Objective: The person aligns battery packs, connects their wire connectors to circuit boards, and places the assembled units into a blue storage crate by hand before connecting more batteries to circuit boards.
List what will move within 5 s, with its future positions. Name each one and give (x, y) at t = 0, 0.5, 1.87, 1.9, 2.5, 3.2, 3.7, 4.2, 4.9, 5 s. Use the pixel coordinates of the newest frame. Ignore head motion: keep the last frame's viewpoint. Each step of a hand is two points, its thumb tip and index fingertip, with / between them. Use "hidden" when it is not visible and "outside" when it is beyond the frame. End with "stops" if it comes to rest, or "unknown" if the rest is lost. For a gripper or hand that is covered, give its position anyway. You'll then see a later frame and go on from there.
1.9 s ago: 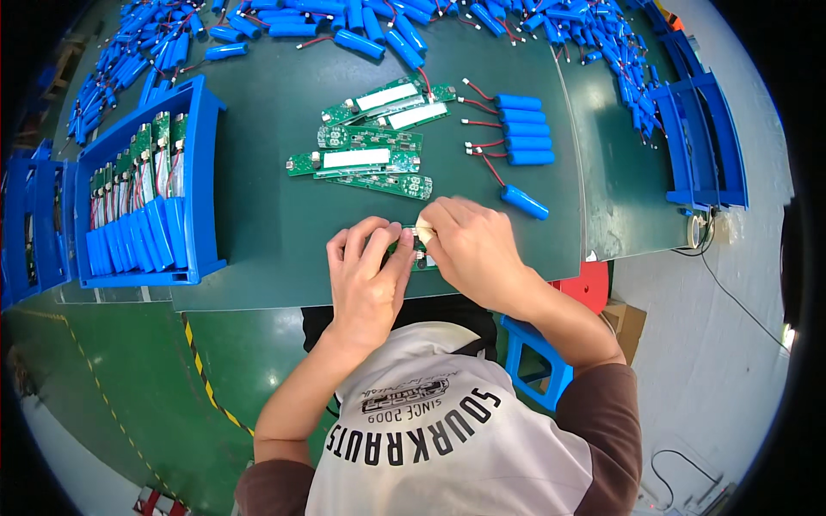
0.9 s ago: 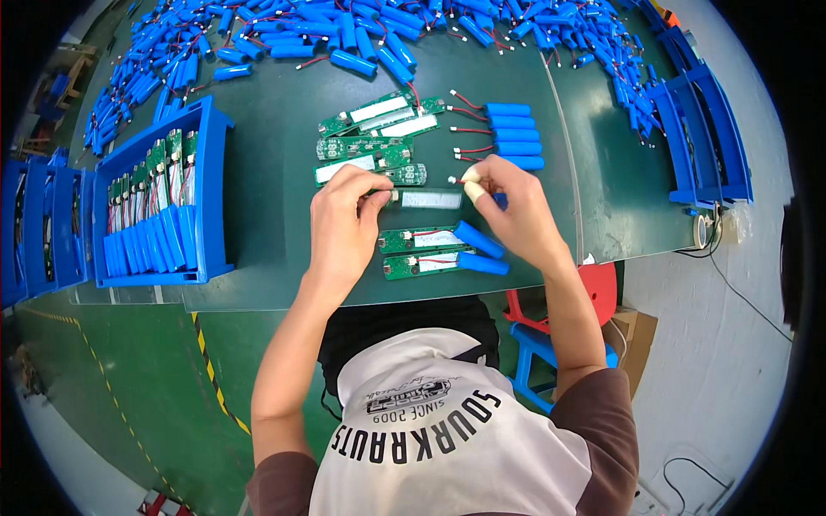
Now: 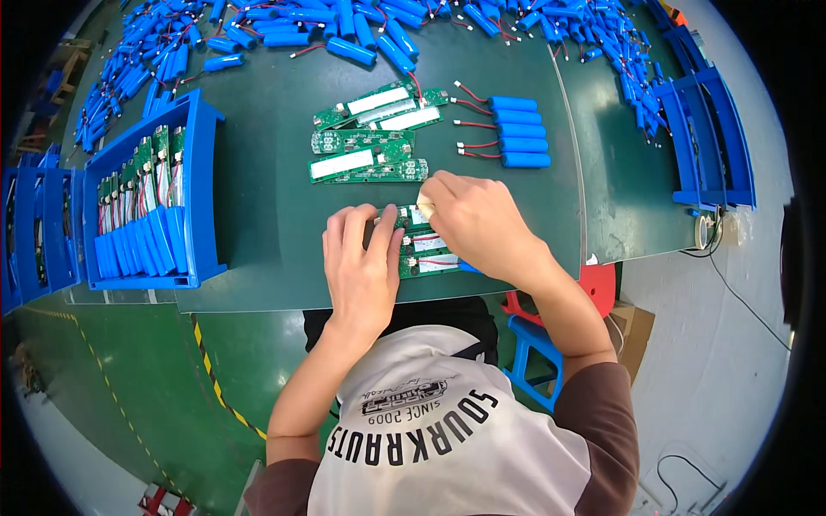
green circuit board with white strip: (410, 215) (409, 220) (424, 225) stops
green circuit board with white strip: (359, 161) (359, 161) (373, 163) (374, 164) (407, 190) (410, 193) (412, 194) (411, 202) stops
blue battery pack with wire: (527, 160) (527, 160) hidden hidden hidden (493, 183) hidden hidden hidden hidden
left hand: (394, 235)/(392, 209) (397, 236)/(399, 210) (370, 151)/(365, 122) (369, 150)/(361, 123) (395, 191)/(377, 177) (440, 198)/(438, 194) (393, 212)/(391, 192) (393, 241)/(399, 197) stops
right hand: (435, 210)/(434, 201) (434, 211)/(428, 204) (495, 151)/(495, 143) (495, 151)/(494, 144) (484, 176)/(483, 172) (460, 188)/(456, 178) (445, 183)/(443, 175) (432, 200)/(433, 194) (429, 195)/(431, 189) (430, 193)/(432, 187)

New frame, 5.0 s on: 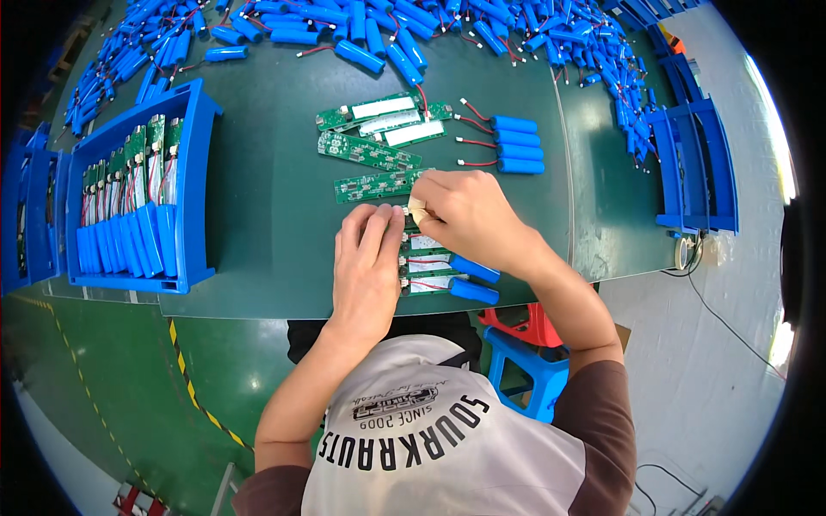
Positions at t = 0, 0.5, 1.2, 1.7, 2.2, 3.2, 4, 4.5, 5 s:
green circuit board with white strip: (408, 218) (424, 209) (419, 214) stops
green circuit board with white strip: (383, 184) (383, 184) (382, 174) (396, 181) (409, 188) (405, 195) stops
green circuit board with white strip: (369, 152) (369, 152) (369, 152) (369, 152) (369, 152) (369, 152) (369, 152) (389, 142) (394, 155)
blue battery pack with wire: (521, 166) (518, 167) (513, 167) hidden hidden hidden (482, 200) stops
blue battery pack with wire: (520, 152) (520, 152) (520, 152) (520, 152) (520, 152) (520, 152) (520, 152) (499, 155) (473, 158)
left hand: (388, 247)/(399, 211) (385, 233)/(392, 206) (350, 162)/(339, 152) (421, 184)/(419, 171) (377, 212)/(371, 184) (384, 225)/(394, 192) (379, 218)/(388, 188) (367, 150)/(373, 139) (426, 156)/(427, 139)
right hand: (426, 207)/(429, 201) (465, 169)/(464, 159) (476, 154)/(476, 143) (442, 183)/(445, 173) (440, 170)/(437, 163) (420, 183)/(422, 179) (462, 152)/(451, 137) (477, 135)/(473, 128) (437, 154)/(439, 150)

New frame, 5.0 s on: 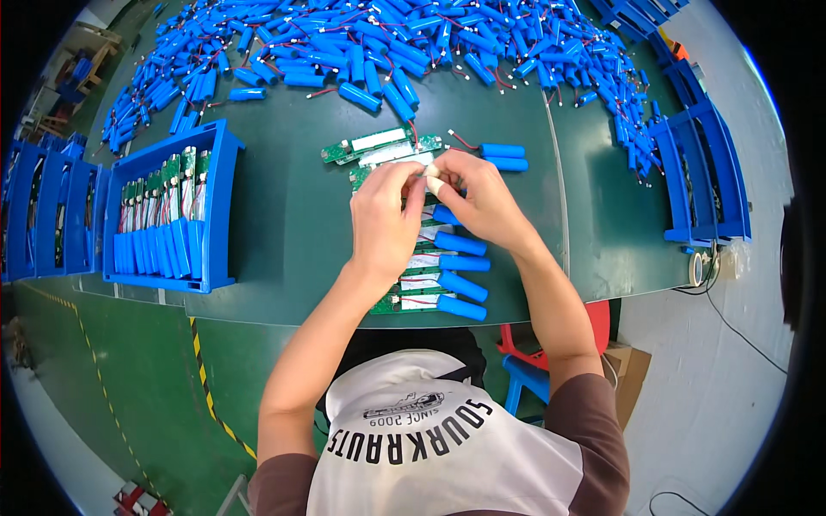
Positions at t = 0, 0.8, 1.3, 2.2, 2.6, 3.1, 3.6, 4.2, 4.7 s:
green circuit board with white strip: (391, 184) (400, 202) (397, 206) (408, 201) stops
green circuit board with white strip: (365, 143) (365, 143) (365, 143) (364, 128) (410, 165) (406, 180) (408, 185) (396, 187) (395, 191)
left hand: (420, 185)/(421, 170) (384, 221)/(388, 196) (388, 226)/(392, 196) (338, 140)/(333, 129) (378, 172)/(384, 157) (379, 227)/(394, 182) (388, 211)/(395, 185) (388, 213)/(387, 187) (384, 215)/(388, 190)
right hand: (433, 183)/(435, 179) (412, 190)/(417, 188) (413, 190)/(420, 191) (474, 154)/(470, 145) (471, 148)/(469, 139) (452, 178)/(445, 164) (420, 150)/(415, 142) (411, 178)/(414, 173) (411, 180)/(416, 178)

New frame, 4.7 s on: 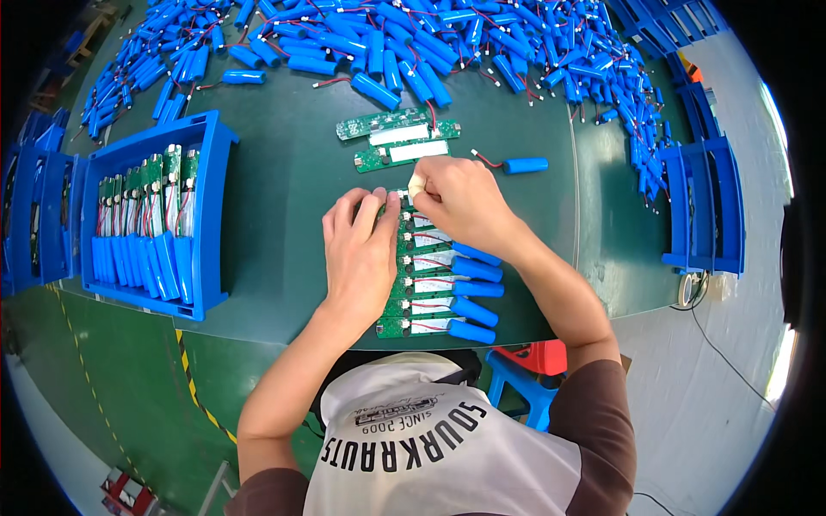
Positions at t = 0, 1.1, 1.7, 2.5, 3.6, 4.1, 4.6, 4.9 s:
green circuit board with white strip: (405, 201) (423, 194) stops
green circuit board with white strip: (401, 155) (401, 155) (424, 175) (401, 185) (415, 176) stops
green circuit board with white strip: (412, 133) (412, 133) (412, 133) (412, 133) (412, 133) (422, 137) (388, 124) (407, 148)
green circuit board with white strip: (382, 123) (382, 123) (382, 123) (382, 123) (390, 122) (354, 116) (363, 107) (363, 107)
blue battery pack with wire: (525, 165) hidden (469, 168) hidden (463, 186) stops
blue battery pack with wire: hidden hidden hidden (434, 86) (434, 86) (439, 96) (450, 114) (456, 126)
left hand: (390, 225)/(396, 199) (383, 206)/(386, 183) (413, 167)/(413, 145) (387, 203)/(387, 176) (369, 136)/(376, 118) (397, 139)/(405, 123) (377, 123)/(361, 113) (392, 146)/(388, 139)
right hand: (422, 189)/(427, 187) (474, 168)/(473, 153) (439, 169)/(440, 160) (414, 173)/(413, 166) (446, 96)/(437, 83) (438, 93)/(430, 85) (467, 99)/(454, 67) (449, 124)/(443, 117)

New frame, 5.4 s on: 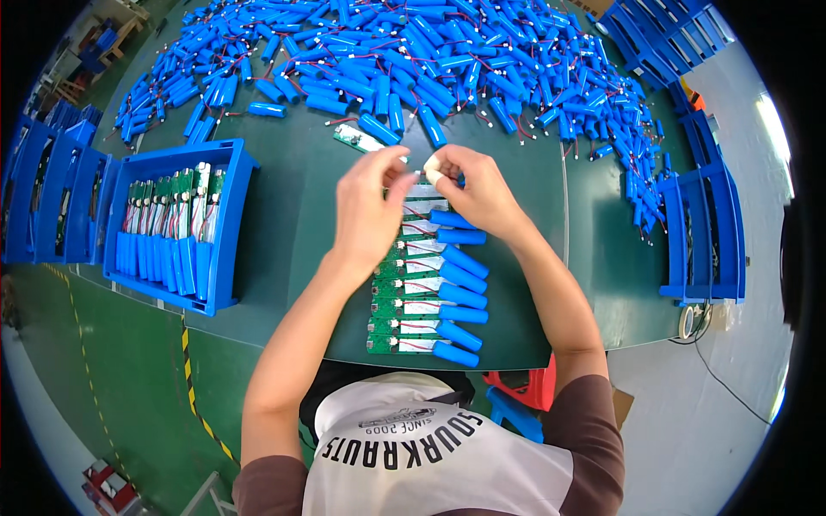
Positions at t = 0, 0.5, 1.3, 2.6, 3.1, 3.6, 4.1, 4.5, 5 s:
green circuit board with white strip: (416, 191) (393, 194) (396, 197) (413, 189) stops
green circuit board with white strip: (366, 143) (366, 143) (366, 143) (410, 167) (415, 167) (417, 170) (403, 168) (396, 171) (397, 172)
blue battery pack with wire: (460, 182) hidden hidden (456, 200) stops
blue battery pack with wire: (432, 128) (432, 128) (432, 128) (452, 139) (469, 169) hidden hidden hidden hidden
left hand: (401, 173)/(399, 159) (383, 209)/(386, 190) (389, 211)/(392, 193) (398, 185)/(403, 161) (406, 160)/(412, 153) (412, 166)/(416, 163) (373, 174)/(374, 159) (387, 187)/(389, 166) (389, 187)/(393, 167)
right hand: (428, 176)/(431, 171) (413, 188)/(414, 184) (416, 187)/(410, 179) (456, 129)/(458, 123) (481, 139)/(490, 135) (432, 164)/(430, 147) (421, 156)/(422, 148) (414, 166)/(414, 162) (414, 165)/(416, 161)

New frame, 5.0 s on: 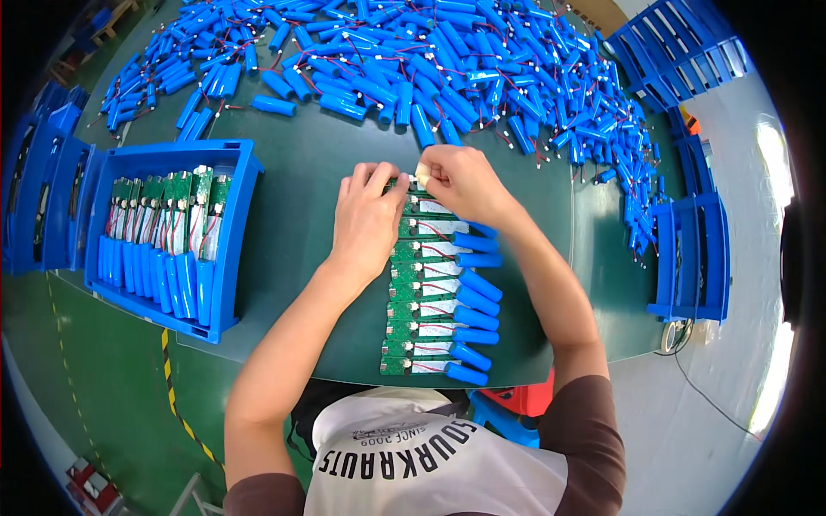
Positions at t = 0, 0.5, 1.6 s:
left hand: (400, 200)/(406, 179) (403, 198)/(408, 181) (437, 280)/(440, 239)
right hand: (427, 179)/(429, 174) (427, 179)/(429, 174) (464, 184)/(449, 165)

